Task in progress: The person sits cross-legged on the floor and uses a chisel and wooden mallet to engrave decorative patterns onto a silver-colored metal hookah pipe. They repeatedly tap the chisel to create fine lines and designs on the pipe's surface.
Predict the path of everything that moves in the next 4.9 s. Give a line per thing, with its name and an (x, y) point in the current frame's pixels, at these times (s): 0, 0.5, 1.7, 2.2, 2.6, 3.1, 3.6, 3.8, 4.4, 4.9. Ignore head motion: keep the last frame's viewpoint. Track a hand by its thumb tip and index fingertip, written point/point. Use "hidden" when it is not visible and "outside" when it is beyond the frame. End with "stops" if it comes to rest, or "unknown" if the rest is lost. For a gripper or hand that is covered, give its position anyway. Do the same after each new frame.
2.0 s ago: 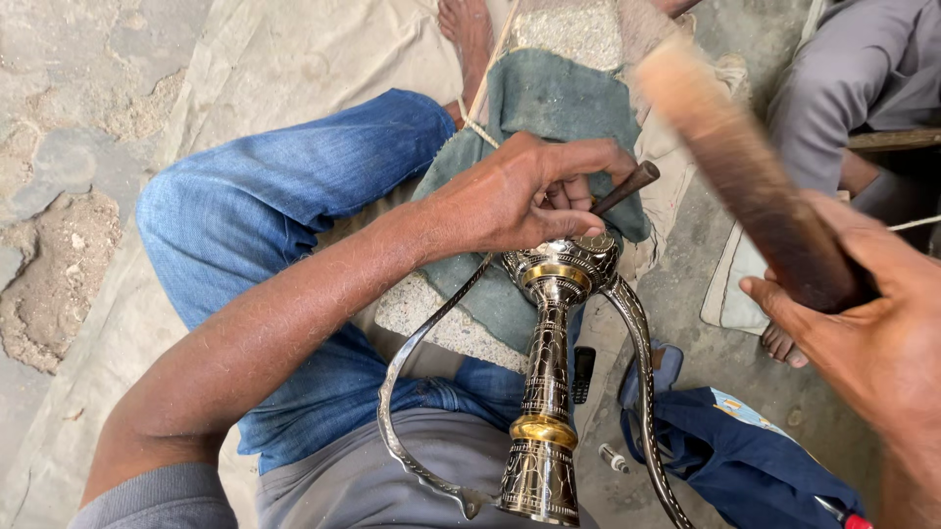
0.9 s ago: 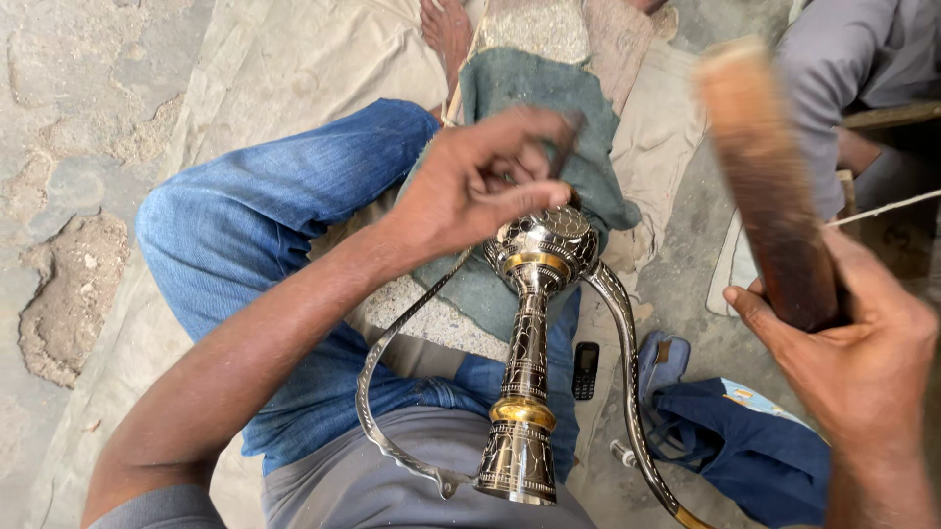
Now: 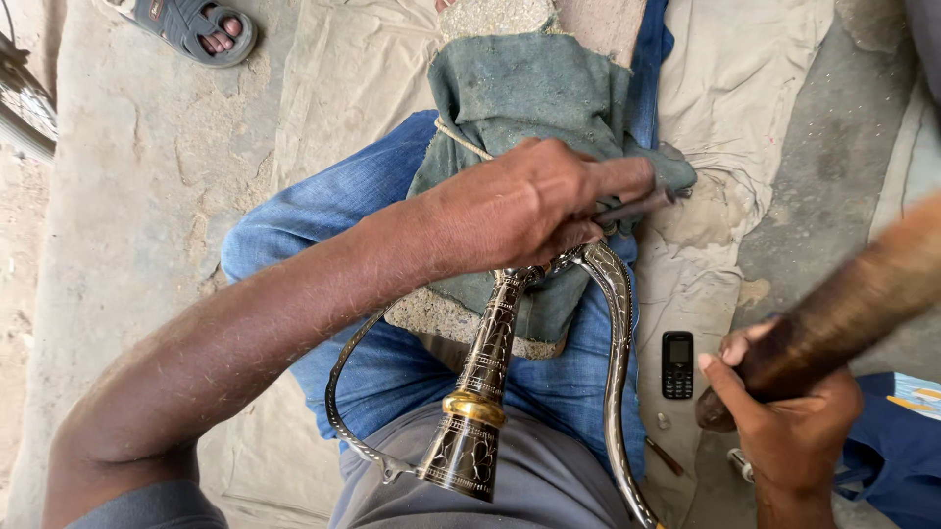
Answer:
metal chisel: (629, 210) (632, 224) (636, 254) (637, 255) (645, 250) (635, 200) (620, 186) stops
wooden mallet stick: (835, 320) (845, 335) (734, 313) (814, 316) (749, 300) (735, 318) (839, 268) (847, 312) (859, 310) (823, 292)
left hand: (601, 231)/(647, 180) (602, 238)/(651, 200) (605, 260)/(668, 224) (603, 267)/(666, 232) (627, 270)/(686, 232) (605, 230)/(640, 177) (597, 223)/(613, 180) (598, 224)/(617, 174) (599, 228)/(624, 183) (597, 222)/(627, 179)
right hand: (704, 358)/(740, 336) (743, 347)/(770, 329) (724, 356)/(756, 335) (717, 348)/(743, 345) (700, 349)/(730, 328) (668, 358)/(699, 325) (754, 320)/(813, 283) (780, 300)/(873, 250) (788, 301)/(828, 291) (744, 337)/(784, 316)

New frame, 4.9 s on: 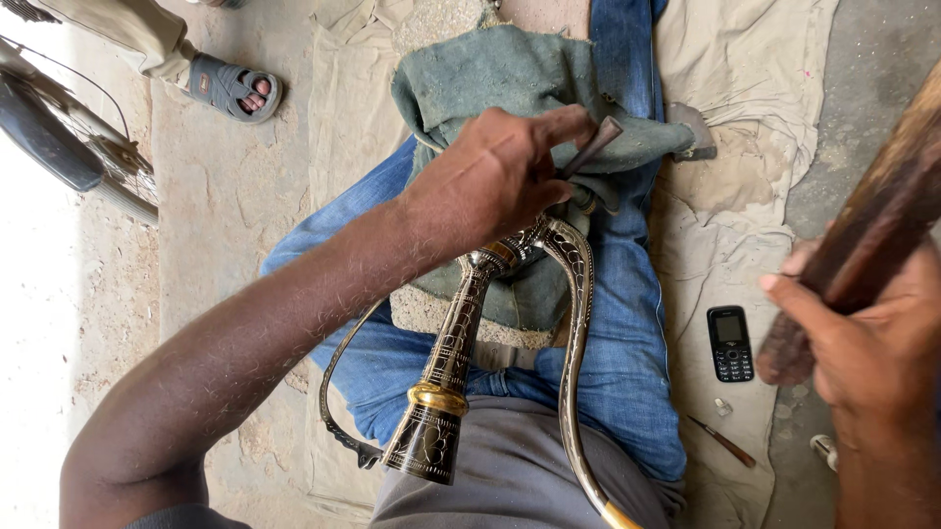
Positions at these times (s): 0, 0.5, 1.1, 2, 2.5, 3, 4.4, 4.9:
metal chisel: (590, 150) (591, 152) (591, 154) (602, 148) (603, 169) (609, 153) (567, 511) (573, 528)
wooden mallet stick: (870, 220) (809, 181) (761, 146) (852, 189) (791, 202) (763, 202) (756, 369) (739, 387)
engraved silver hookah vessel: (459, 326) (459, 326) (459, 326) (459, 326) (459, 326) (459, 326) (500, 296) (507, 295)
left hand: (569, 187)/(590, 136) (566, 190)/(599, 119) (568, 189)/(599, 117) (581, 187)/(598, 135) (569, 201)/(608, 144) (563, 191)/(596, 140) (533, 496)/(554, 457) (513, 507)/(555, 467)
right hand: (780, 286)/(824, 256) (750, 276)/(782, 239) (750, 249)/(766, 199) (775, 237)/(823, 178) (729, 287)/(772, 237) (754, 291)/(787, 233) (686, 406)/(717, 377) (665, 427)/(705, 387)

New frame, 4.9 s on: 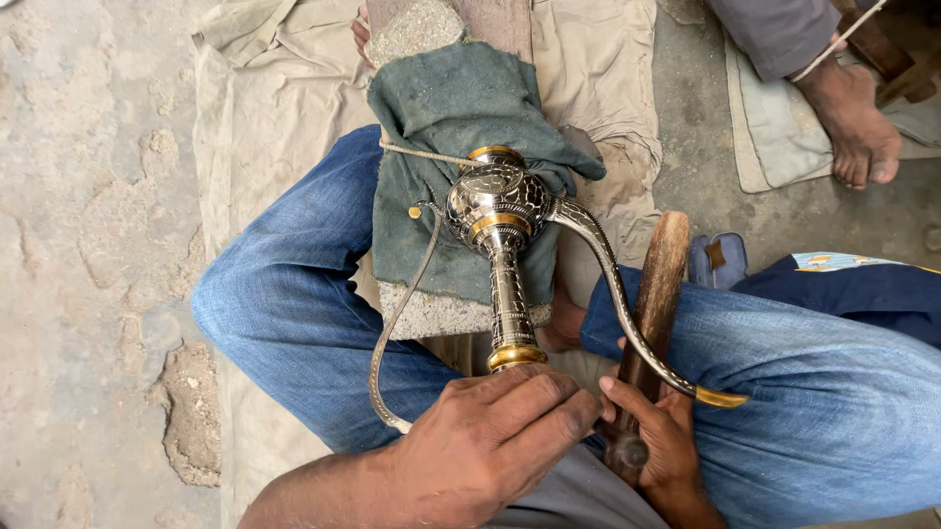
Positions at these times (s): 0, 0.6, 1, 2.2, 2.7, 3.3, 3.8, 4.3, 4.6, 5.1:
metal chisel: (620, 445) (634, 442) (642, 414) (543, 166) (539, 162) (510, 159) (509, 160) (517, 158) (519, 160) (528, 165)
wooden mallet stick: (650, 335) (633, 373) (637, 339) (651, 271) (704, 223) (601, 103) (594, 112) (611, 129) (667, 91) (579, 125)
engraved silver hookah vessel: (504, 276) (515, 281) (518, 275) (485, 295) stops
left hand: (557, 459)/(595, 400) (574, 457)/(611, 397) (576, 440)/(611, 376) (524, 198)/(537, 171) (525, 189)/(538, 155) (513, 198)/(504, 143) (513, 199)/(503, 144) (516, 192)/(511, 138) (517, 196)/(516, 138) (521, 199)/(526, 149)
right hand: (608, 383)/(625, 344) (610, 402)/(612, 365) (636, 360)/(617, 330) (622, 324)/(631, 284) (640, 273)/(656, 252) (667, 161)/(659, 108) (656, 167)/(640, 123) (665, 180)/(661, 137) (653, 159)/(657, 123) (643, 178)/(637, 133)

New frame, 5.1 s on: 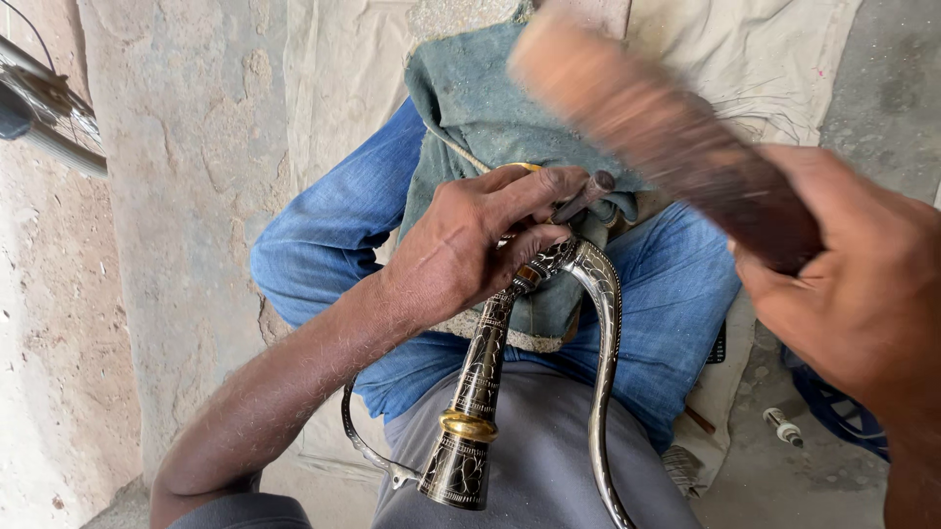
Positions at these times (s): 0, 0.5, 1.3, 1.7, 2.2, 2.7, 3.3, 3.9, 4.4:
metal chisel: (582, 198) (594, 179) (602, 183) (607, 186) (612, 196) (586, 150) (597, 162) (598, 169) (598, 178)
wooden mallet stick: (676, 147) (814, 180) (840, 174) (855, 184) (796, 211) (889, 183) (775, 159) (795, 171) (820, 157)
left hand: (564, 238)/(585, 179) (576, 221)/(602, 154) (578, 224)/(618, 152) (586, 221)/(617, 150) (594, 223)/(632, 162) (576, 202)/(581, 145) (577, 207)/(595, 131) (573, 213)/(602, 143) (571, 221)/(606, 150)
right hand: (743, 239)/(757, 175) (735, 278)/(762, 239) (793, 264)/(813, 242) (797, 271)/(817, 231) (777, 283)/(808, 241) (813, 252)/(831, 216) (808, 228)/(816, 189) (803, 250)/(820, 205) (802, 252)/(823, 224)

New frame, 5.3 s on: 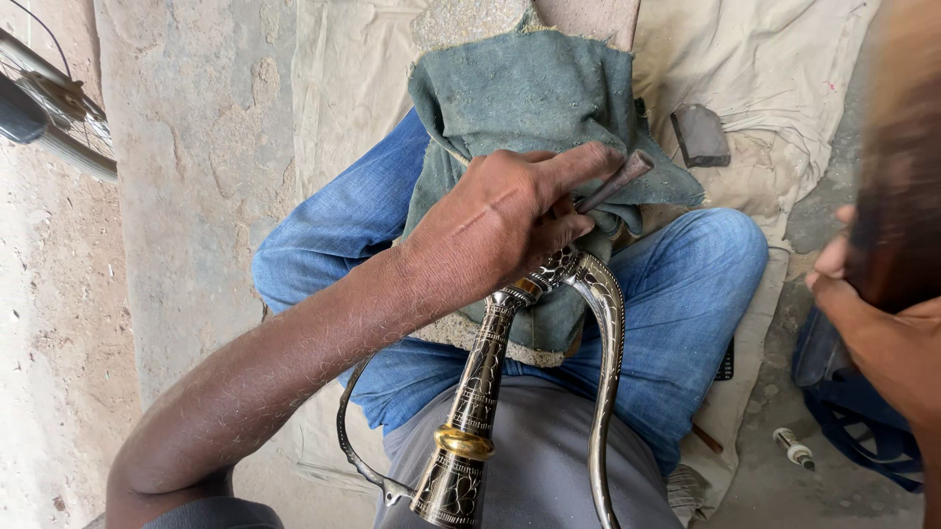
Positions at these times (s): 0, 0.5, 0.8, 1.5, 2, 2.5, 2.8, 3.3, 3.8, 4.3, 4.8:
metal chisel: (613, 184) (615, 194) (617, 198) (622, 208) (459, 189) (598, 248) (601, 255) (610, 261) stops
wooden mallet stick: (901, 184) (841, 200) (862, 189) (874, 289) (691, 363) (853, 367) (852, 323) (816, 299) (773, 298) (817, 296) (822, 305)
left hand: (589, 227)/(624, 164) (592, 231)/(630, 164) (593, 233)/(631, 171) (592, 240)/(632, 171) (480, 236)/(474, 198) (572, 265)/(620, 227) (583, 273)/(633, 226) (577, 278)/(635, 237) (576, 270)/(641, 235) stops
right hand: (822, 279)/(835, 228) (809, 298)/(826, 256) (799, 302)/(816, 257) (802, 300)/(828, 262) (655, 383)/(666, 363) (734, 388)/(792, 348) (742, 390)/(778, 369) (721, 370)/(766, 353) (719, 363)/(769, 343) (721, 356)/(764, 331) (738, 367)/(781, 344)

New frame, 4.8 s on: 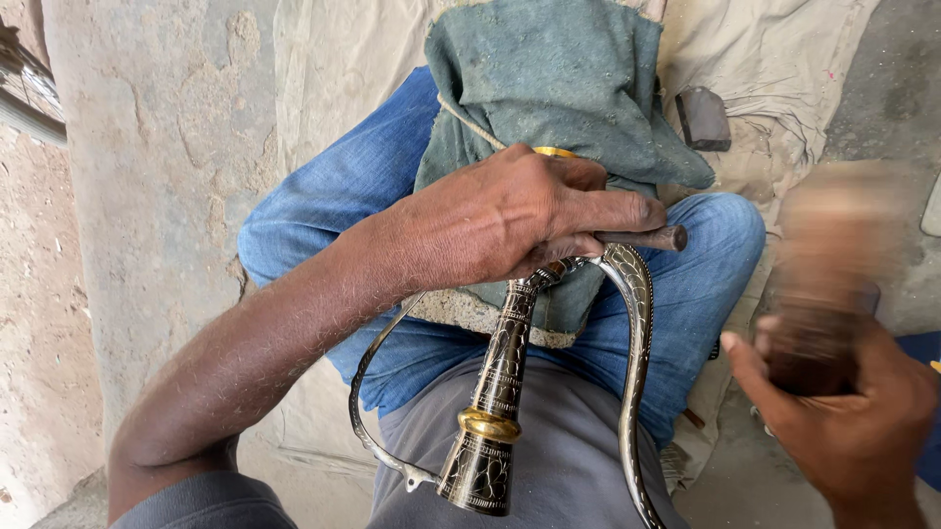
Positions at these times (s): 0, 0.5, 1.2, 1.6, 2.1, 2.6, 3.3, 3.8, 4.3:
metal chisel: (638, 238) (637, 239) (637, 232) (640, 221) (634, 220) (636, 224) (636, 219) (640, 219) (398, 135)
wooden mallet stick: (826, 287) (877, 347) (881, 383) (802, 282) (816, 266) (894, 321) (899, 323) (904, 292) (752, 284)
left hand: (597, 246)/(666, 216) (597, 241)/(661, 213) (597, 249)/(655, 209) (613, 240)/(646, 194) (613, 243)/(666, 192) (606, 241)/(661, 199) (612, 240)/(655, 198) (613, 241)/(656, 198) (433, 177)/(422, 165)
right hand: (741, 347)/(785, 324) (765, 357)/(799, 353) (789, 341)/(815, 349) (720, 353)/(749, 323) (800, 331)/(835, 302) (806, 325)/(831, 304) (822, 321)/(856, 291) (812, 319)/(834, 300) (693, 331)/(712, 306)

